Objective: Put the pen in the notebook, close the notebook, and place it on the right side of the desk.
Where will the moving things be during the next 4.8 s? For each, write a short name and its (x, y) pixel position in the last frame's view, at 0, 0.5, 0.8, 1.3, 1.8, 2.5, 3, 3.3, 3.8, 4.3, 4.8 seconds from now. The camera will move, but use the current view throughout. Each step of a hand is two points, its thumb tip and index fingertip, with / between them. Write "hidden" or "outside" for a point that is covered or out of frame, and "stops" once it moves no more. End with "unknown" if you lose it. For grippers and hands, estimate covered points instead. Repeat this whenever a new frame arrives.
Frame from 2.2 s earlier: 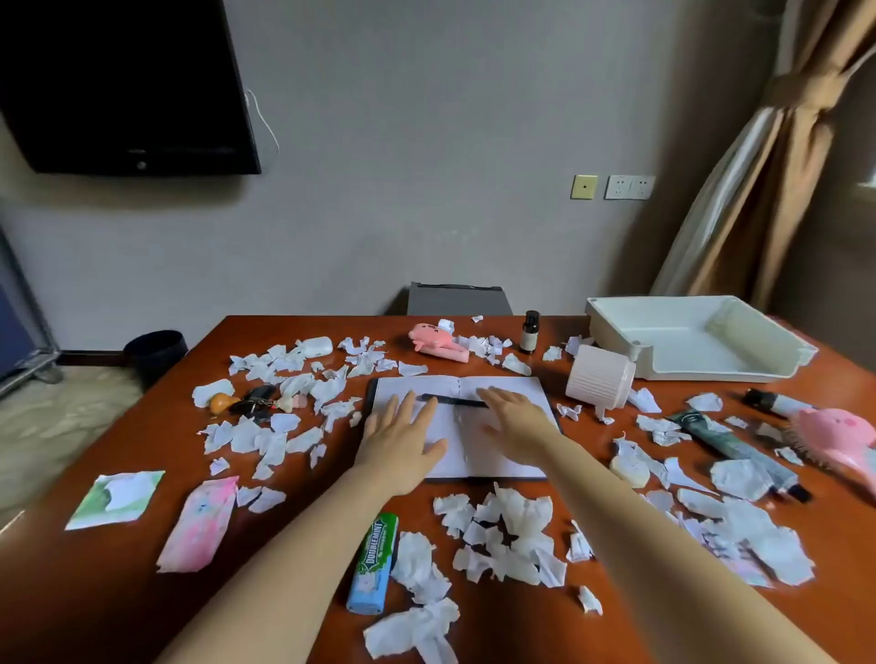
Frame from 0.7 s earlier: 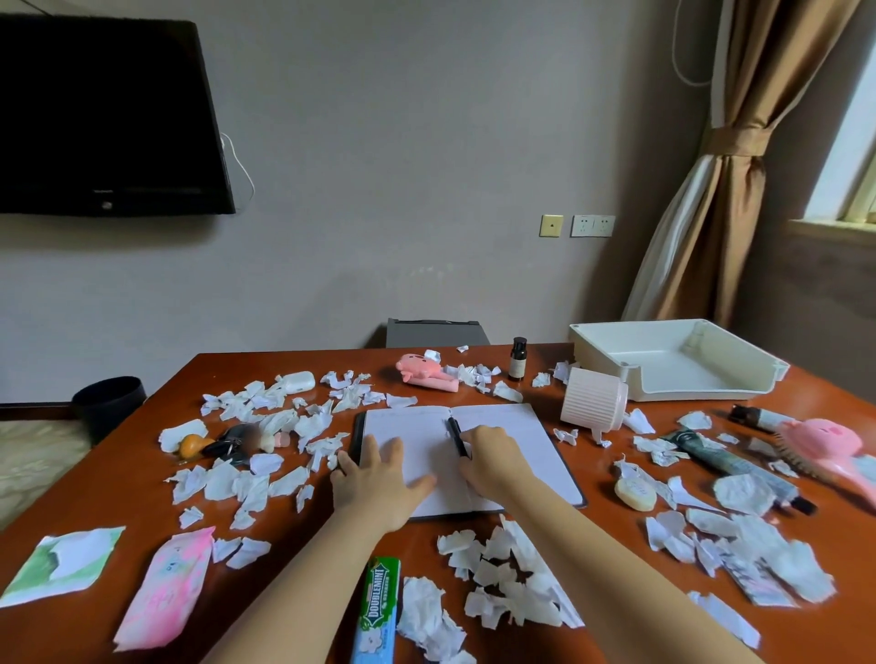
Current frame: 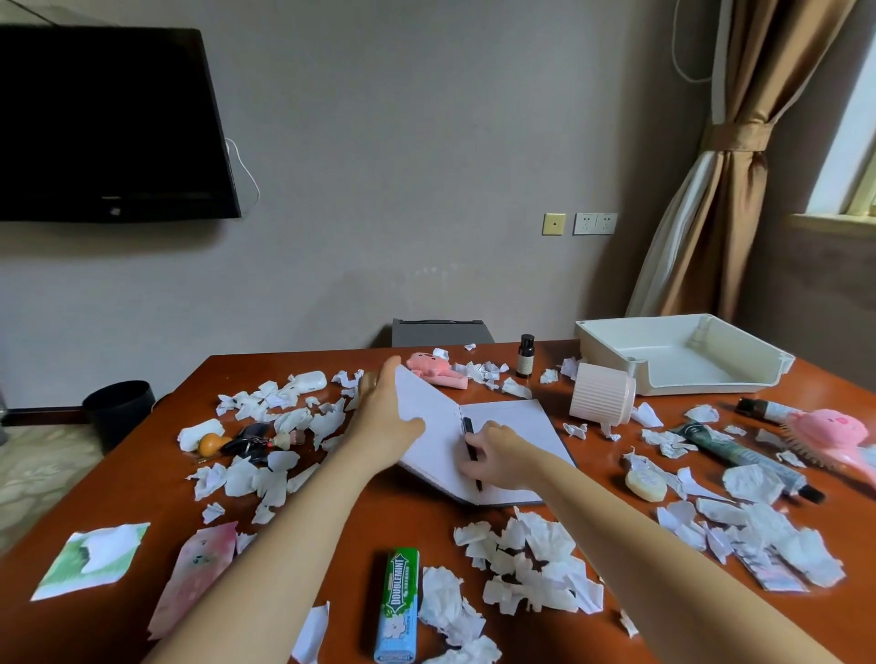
black pen: (472, 452) (440, 452) hidden hidden hidden hidden hidden hidden hidden hidden hidden
black notebook: (465, 445) (457, 445) (487, 444) (481, 447) (481, 448) (492, 404) (712, 390) outside outside outside outside
left hand: (417, 415)/(400, 355) (422, 369)/(417, 361) (483, 415)/(489, 399) (483, 467)/(470, 428) (477, 442)/(422, 411) (489, 395)/(445, 369) (730, 400)/(647, 347) outside/(802, 358) outside outside outside
right hand: (457, 460)/(475, 465) (448, 424)/(445, 410) (492, 390)/(489, 367) (506, 456)/(511, 444) (495, 466)/(514, 444) (517, 426)/(523, 384) (731, 368)/(760, 311) outside outside outside outside

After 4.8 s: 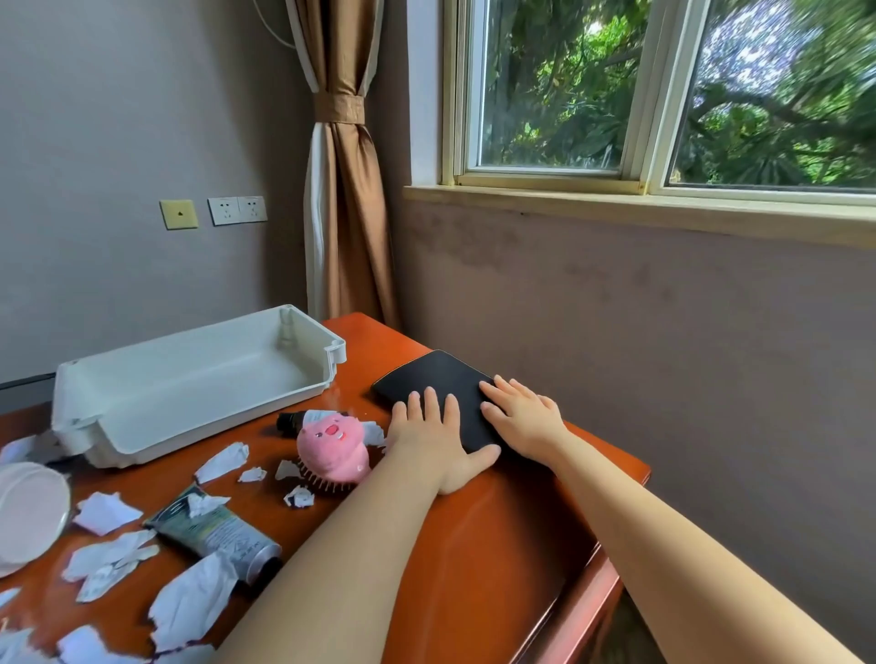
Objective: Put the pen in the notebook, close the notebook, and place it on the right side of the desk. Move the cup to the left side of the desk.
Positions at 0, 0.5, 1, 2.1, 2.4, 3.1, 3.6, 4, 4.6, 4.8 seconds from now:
black notebook: (458, 401) (438, 389) (410, 398) stops
pale pink ribbed cup: (25, 516) (25, 516) (25, 516) (25, 516) outside outside (15, 525) (35, 524) (17, 540) outside
left hand: (496, 442)/(451, 388) (468, 422)/(432, 384) (289, 431)/(281, 394) outside outside outside outside outside outside outside
right hand: (484, 398)/(478, 378) (466, 392)/(465, 376) (355, 386)/(360, 361) outside outside outside outside outside/(14, 446) outside/(1, 494) outside

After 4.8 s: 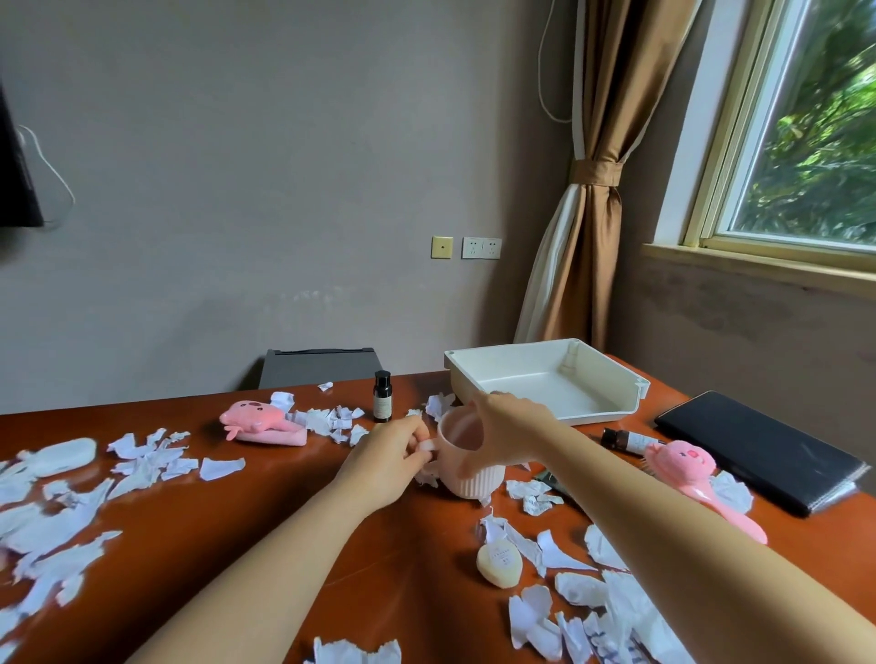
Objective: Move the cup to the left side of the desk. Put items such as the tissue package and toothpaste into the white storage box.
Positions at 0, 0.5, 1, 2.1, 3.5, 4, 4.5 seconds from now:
pale pink ribbed cup: (469, 455) (395, 416) (65, 485) outside outside stops
left hand: (431, 442)/(432, 439) (340, 416)/(334, 412) outside outside outside unknown
right hand: (451, 466)/(461, 410) (381, 443)/(366, 358) outside/(6, 398) outside outside outside outside

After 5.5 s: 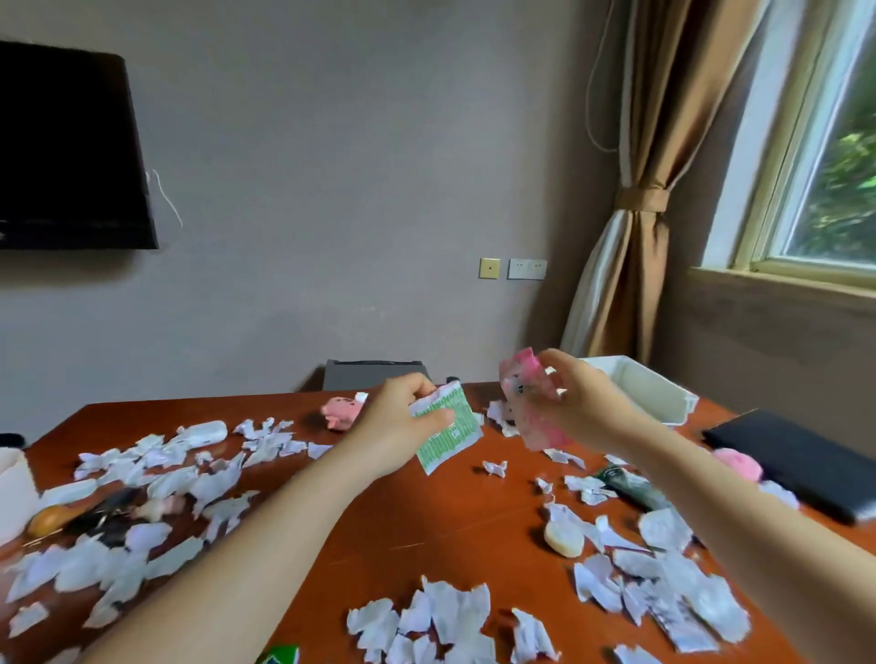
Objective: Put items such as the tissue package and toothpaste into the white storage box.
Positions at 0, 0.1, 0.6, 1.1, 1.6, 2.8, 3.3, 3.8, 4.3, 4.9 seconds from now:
green and white sachet: (446, 426) (495, 417) (585, 374) (567, 395) (564, 423) hidden hidden hidden hidden hidden
pink tissue packet: (531, 398) (569, 391) (629, 366) (600, 397) (579, 416) stops
small round white case: (564, 537) (564, 537) (564, 537) (564, 537) (564, 537) (564, 537) (561, 532) (561, 536) (559, 536) (565, 407)
dark green toothpaste tube: (634, 489) (634, 489) (634, 489) (634, 489) (634, 489) (634, 489) (634, 489) (638, 490) (642, 485) (667, 384)
left hand: (449, 403)/(435, 412) (492, 396)/(485, 383) (576, 359)/(579, 357) (559, 382)/(558, 375) (546, 401)/(539, 390) (613, 471)/(605, 464) (584, 543)/(575, 509) (582, 549)/(574, 513) (583, 549)/(568, 512) (587, 407)/(573, 400)
right hand: (519, 383)/(519, 362) (560, 376)/(557, 360) (624, 356)/(619, 342) (602, 381)/(597, 375) (584, 408)/(580, 391) (657, 459)/(645, 448) (675, 491)/(672, 495) (648, 514)/(662, 491) (650, 501)/(654, 487) (670, 395)/(669, 373)

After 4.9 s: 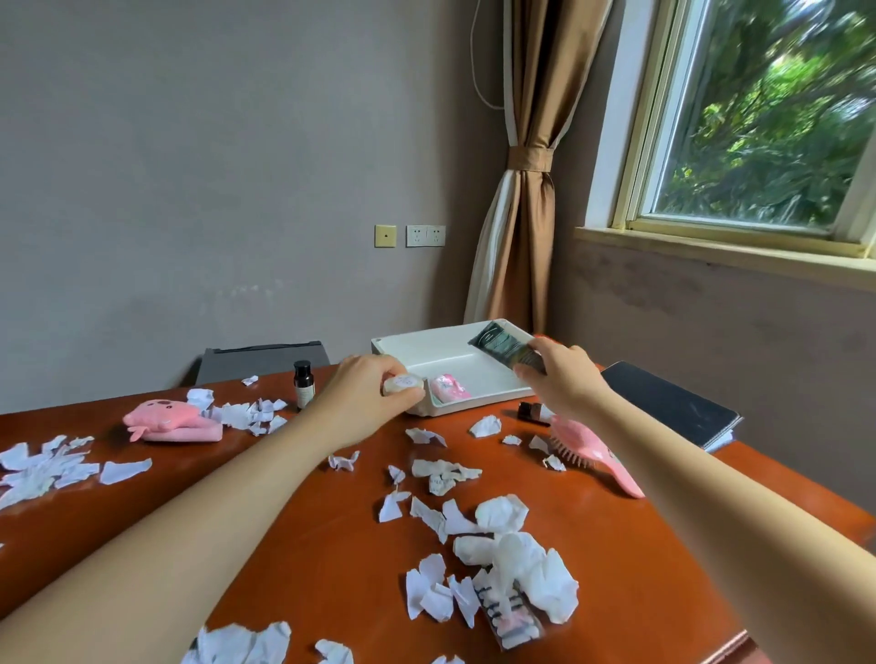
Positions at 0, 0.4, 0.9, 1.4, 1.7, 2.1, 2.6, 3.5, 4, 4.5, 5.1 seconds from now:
small round white case: (402, 386) (428, 331) (420, 376) hidden hidden hidden hidden hidden hidden hidden (411, 385)
dark green toothpaste tube: (511, 349) (483, 319) (459, 356) (448, 369) (458, 380) stops
silver pill blister pack: (508, 612) (508, 612) (508, 612) (508, 612) (508, 612) (508, 612) (508, 612) (459, 498) (434, 446) (420, 428) (398, 318)
small dark bottle with white label: (538, 412) (538, 412) (538, 412) (538, 412) (538, 412) (538, 412) (538, 412) (538, 412) (538, 412) (523, 392) (469, 321)
left hand: (423, 385)/(413, 377) (441, 336)/(432, 333) (423, 380)/(409, 377) (418, 385)/(411, 377) (431, 352)/(425, 357) (454, 372)/(458, 377) (511, 546)/(494, 530) (461, 508)/(461, 496) (433, 427)/(431, 426) (417, 409)/(425, 405) (391, 304)/(397, 306)
right hand: (517, 360)/(519, 336) (487, 326)/(491, 320) (463, 361)/(472, 361) (451, 372)/(461, 374) (461, 357)/(470, 358) (495, 368)/(503, 377) (544, 425)/(543, 392) (557, 514)/(547, 507) (523, 402)/(523, 385) (515, 397)/(518, 386) (461, 304)/(471, 305)

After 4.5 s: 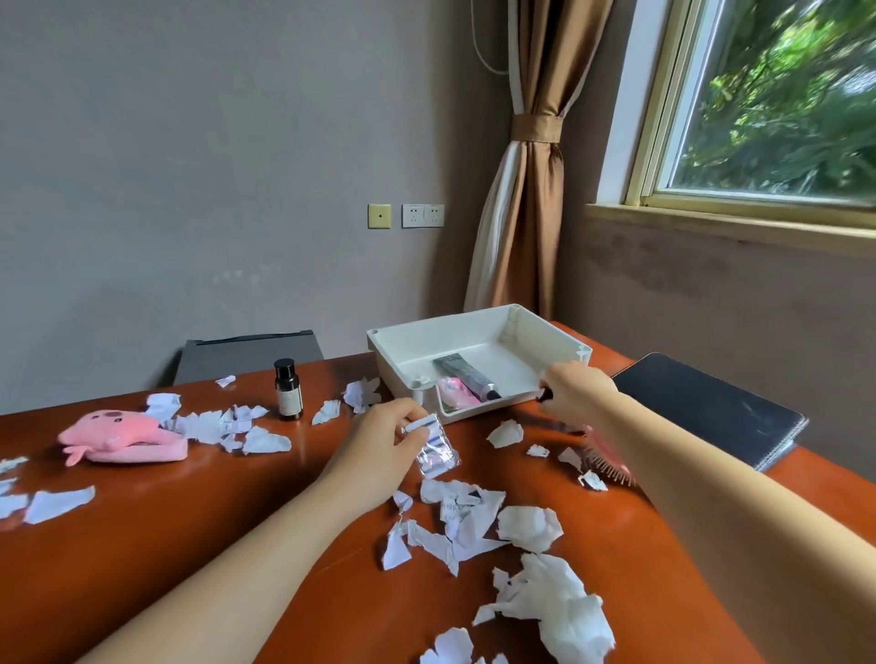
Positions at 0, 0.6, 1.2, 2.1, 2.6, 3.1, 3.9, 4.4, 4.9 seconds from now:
silver pill blister pack: (431, 446) (401, 307) (407, 337) (414, 370) (414, 370) hidden hidden hidden hidden
small dark bottle with white label: (549, 393) (486, 309) (449, 344) (437, 358) stops
small dark bottle with cream label: (287, 390) (287, 390) (287, 390) (287, 390) (287, 390) (287, 390) (290, 392) (297, 392) (283, 354)
pink plush toy: (120, 438) (120, 438) (120, 438) (120, 438) (120, 438) (120, 438) (120, 438) (149, 433) (117, 378)
left hand: (426, 420)/(437, 415) (390, 290)/(398, 293) (405, 335)/(417, 340) (401, 345)/(407, 338) (377, 330)/(370, 332) (177, 392)/(182, 387) (119, 439)/(112, 378) (147, 434)/(128, 388) (107, 377)/(87, 356)
right hand: (540, 399)/(542, 385) (476, 289)/(487, 290) (442, 328)/(452, 328) (431, 339)/(436, 329) (414, 312)/(416, 308) (294, 377)/(291, 366) (274, 384)/(267, 348) (286, 369)/(282, 360) (277, 322)/(279, 312)

